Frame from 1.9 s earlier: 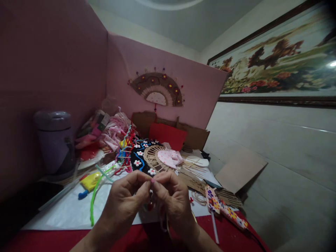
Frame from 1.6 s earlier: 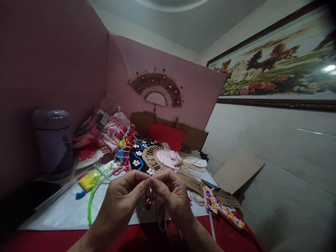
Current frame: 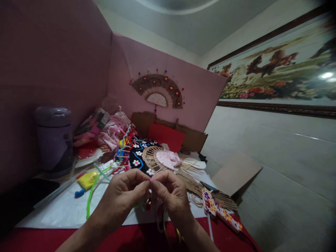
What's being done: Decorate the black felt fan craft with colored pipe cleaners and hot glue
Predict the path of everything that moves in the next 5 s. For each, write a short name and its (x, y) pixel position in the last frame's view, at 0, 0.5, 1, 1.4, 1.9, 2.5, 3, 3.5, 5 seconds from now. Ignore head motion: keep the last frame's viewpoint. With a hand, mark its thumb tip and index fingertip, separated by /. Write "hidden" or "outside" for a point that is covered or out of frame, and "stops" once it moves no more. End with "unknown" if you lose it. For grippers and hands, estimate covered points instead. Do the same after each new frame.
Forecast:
small pink pipe cleaner ball: (151, 181) (152, 180) (152, 180) (152, 182) (142, 168) (140, 165) (141, 165) (141, 168) (143, 171)
floral hot glue gun: (218, 209) (218, 209) (218, 209) (218, 209) (218, 209) (218, 209) (214, 205) (215, 205) (233, 194)
left hand: (154, 182)/(152, 190) (155, 179)/(156, 190) (153, 181)/(154, 189) (153, 183)/(154, 193) (144, 168)/(144, 171) (144, 169)/(137, 160) (142, 169)/(137, 160) (141, 170)/(138, 163) (145, 172)/(141, 165)
right hand: (154, 183)/(153, 185) (156, 182)/(155, 186) (156, 184)/(154, 183) (155, 189)/(152, 189) (171, 171)/(167, 174) (232, 197)/(231, 206) (220, 213)/(214, 201) (219, 215)/(218, 204) (228, 198)/(222, 204)

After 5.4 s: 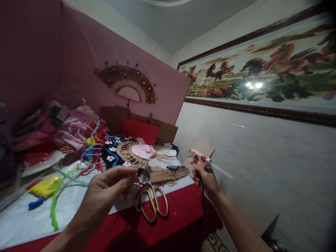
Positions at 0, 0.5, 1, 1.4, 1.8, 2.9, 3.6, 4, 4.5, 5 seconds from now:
small pink pipe cleaner ball: (136, 175) (173, 196) (164, 170) (165, 169) stops
floral hot glue gun: (201, 160) (185, 162) (184, 168) (180, 172) (181, 173) (182, 174) stops
left hand: (138, 176)/(137, 171) (177, 192)/(174, 193) (163, 165)/(165, 166) (167, 169)/(166, 170) (168, 169)/(166, 170) (169, 170)/(167, 169) (168, 170)/(167, 170) (168, 170)/(166, 170) (169, 171)/(168, 166) (169, 172)/(168, 168)
right hand: (192, 164)/(193, 169) (181, 163)/(179, 170) (180, 170)/(180, 183) (176, 176)/(179, 193) (177, 176)/(179, 193) (177, 178)/(181, 195) stops

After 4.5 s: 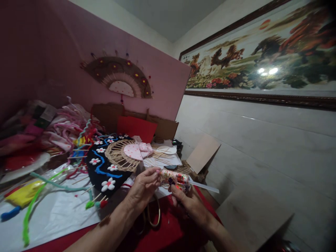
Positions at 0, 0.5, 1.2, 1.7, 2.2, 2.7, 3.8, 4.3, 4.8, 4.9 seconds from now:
small pink pipe cleaner ball: (160, 172) (159, 171) (159, 173) (159, 173) (159, 173) (160, 173) (158, 174) (159, 176) (165, 181) (156, 190)
floral hot glue gun: (176, 180) (176, 180) (177, 180) (177, 181) (177, 181) (177, 181) (183, 176) (185, 167) (178, 179) (176, 181)
left hand: (160, 174)/(160, 169) (160, 175)/(161, 170) (161, 175)/(161, 171) (161, 175)/(161, 171) (162, 175)/(161, 171) (162, 174)/(161, 171) (161, 176)/(159, 174) (162, 177)/(160, 175) (170, 185)/(169, 179) (159, 193)/(159, 185)
right hand: (171, 185)/(176, 205) (170, 185)/(175, 205) (171, 184)/(176, 199) (172, 185)/(173, 198) (172, 185)/(175, 197) (173, 185)/(174, 198) (178, 179)/(175, 192) (179, 172)/(179, 172) (177, 188)/(177, 174) (178, 185)/(177, 173)

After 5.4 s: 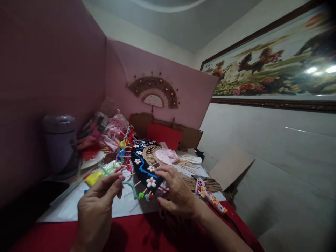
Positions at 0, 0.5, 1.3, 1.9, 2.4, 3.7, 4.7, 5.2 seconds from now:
small pink pipe cleaner ball: (121, 178) (130, 183) (132, 186) (133, 187) (134, 186) stops
left hand: (124, 179)/(120, 174) (132, 186)/(129, 181) (134, 185)/(132, 184) (136, 187)/(134, 186) stops
right hand: (161, 197)/(155, 175) (146, 189)/(145, 177) (144, 191)/(141, 181) (143, 190)/(141, 181) (143, 189)/(140, 182) (145, 182)/(141, 183) stops

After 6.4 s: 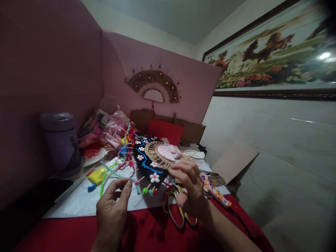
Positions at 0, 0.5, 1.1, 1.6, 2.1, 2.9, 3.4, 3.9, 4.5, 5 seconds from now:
small pink pipe cleaner ball: (136, 183) (136, 183) (136, 183) (136, 183) (136, 183) (146, 194) (155, 185) stops
left hand: (132, 181)/(130, 182) (136, 185)/(134, 187) (127, 182)/(123, 185) (121, 181)/(121, 186) (121, 182)/(122, 188) (122, 182)/(122, 188) (121, 183)/(122, 189) (120, 179)/(121, 185) (148, 126)/(147, 125) unknown
right hand: (179, 204)/(169, 173) (181, 192)/(170, 178) (184, 194)/(173, 181) (171, 172)/(170, 175) (162, 168)/(163, 169) (168, 172)/(169, 169) (171, 169)/(172, 167) (186, 164)/(187, 164) (205, 155)/(198, 152) (201, 158)/(194, 155)

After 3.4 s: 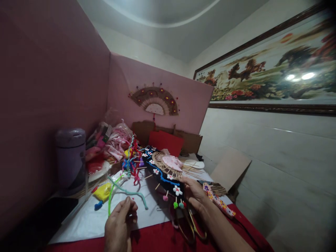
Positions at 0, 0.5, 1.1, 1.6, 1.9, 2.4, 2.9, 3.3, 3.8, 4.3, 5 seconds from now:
bunch of colored pipe cleaners: (131, 160) (131, 160) (131, 160) (130, 163) (130, 164) (128, 160) (125, 155) (126, 155) (125, 153) (125, 156) (130, 157)
left hand: (134, 197)/(133, 203) (134, 193)/(133, 199) (153, 138)/(151, 137) unknown
right hand: (178, 180)/(178, 179) (192, 175)/(193, 175) (210, 165)/(203, 163) (206, 169)/(200, 166) (205, 169)/(199, 165) (202, 168)/(197, 166) (198, 167)/(193, 167) (196, 167)/(191, 168) stops

